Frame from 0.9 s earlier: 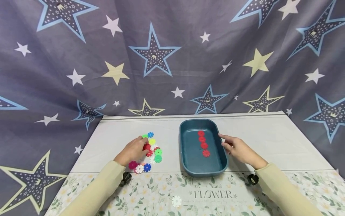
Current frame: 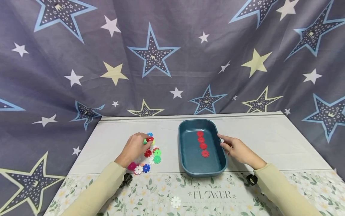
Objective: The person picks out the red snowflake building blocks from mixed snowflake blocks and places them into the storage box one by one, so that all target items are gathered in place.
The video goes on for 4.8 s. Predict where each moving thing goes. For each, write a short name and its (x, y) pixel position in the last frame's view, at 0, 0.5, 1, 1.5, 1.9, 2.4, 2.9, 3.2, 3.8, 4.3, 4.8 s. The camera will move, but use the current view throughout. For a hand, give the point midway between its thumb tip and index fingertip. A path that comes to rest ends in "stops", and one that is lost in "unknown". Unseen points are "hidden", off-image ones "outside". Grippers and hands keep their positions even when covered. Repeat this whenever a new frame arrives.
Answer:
red snowflake block: (150, 139) (165, 140) (186, 146) (199, 158) (200, 162) (206, 163) stops
left hand: (148, 140) (164, 141) (184, 147) (196, 160) (196, 164) (201, 162) (196, 149) (179, 144) (146, 147) stops

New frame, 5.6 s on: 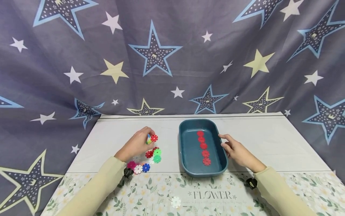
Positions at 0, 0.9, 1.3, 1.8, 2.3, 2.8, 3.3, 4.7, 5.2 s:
red snowflake block: (154, 138) (186, 132) (192, 135) stops
left hand: (152, 139) (183, 133) (189, 136) (187, 136) (187, 135) (188, 130) (165, 131) (146, 156) (147, 157)

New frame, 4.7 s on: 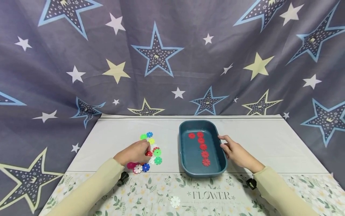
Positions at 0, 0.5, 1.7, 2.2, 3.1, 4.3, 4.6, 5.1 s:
red snowflake block: (149, 154) (150, 154) (150, 153) (150, 152) (169, 138) (193, 143) stops
left hand: (146, 155) (147, 156) (147, 155) (150, 153) (167, 139) (191, 144) stops

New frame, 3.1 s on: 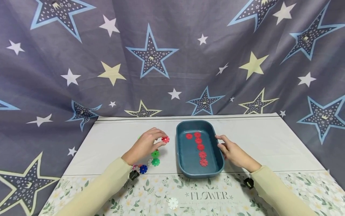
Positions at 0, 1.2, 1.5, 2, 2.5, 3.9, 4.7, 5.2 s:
red snowflake block: (165, 139) (190, 144) stops
left hand: (164, 141) (188, 145) (188, 145) (187, 143) (177, 127) (152, 153) (149, 155) (147, 156)

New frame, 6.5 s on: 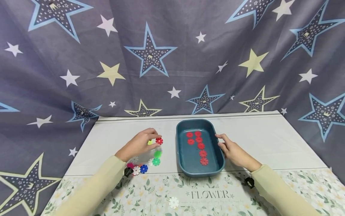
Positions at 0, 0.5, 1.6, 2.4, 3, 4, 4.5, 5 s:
red snowflake block: (159, 141) (177, 139) (192, 149) stops
red snowflake block: hidden hidden (131, 153) (131, 153) hidden (131, 152) (132, 150) (147, 148)
left hand: (158, 142) (174, 140) (189, 150) (189, 149) (164, 135) (130, 153) (132, 152) (146, 148)

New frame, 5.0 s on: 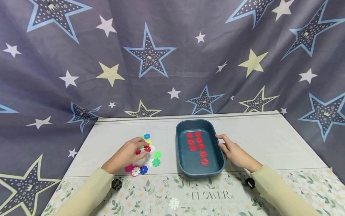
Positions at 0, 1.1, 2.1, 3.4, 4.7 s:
red snowflake block: (147, 149) (190, 154) (196, 155) stops
red snowflake block: (137, 151) (137, 151) (137, 151) (137, 150) (153, 146)
left hand: (146, 149) (186, 156) (190, 157) (135, 152) (151, 148)

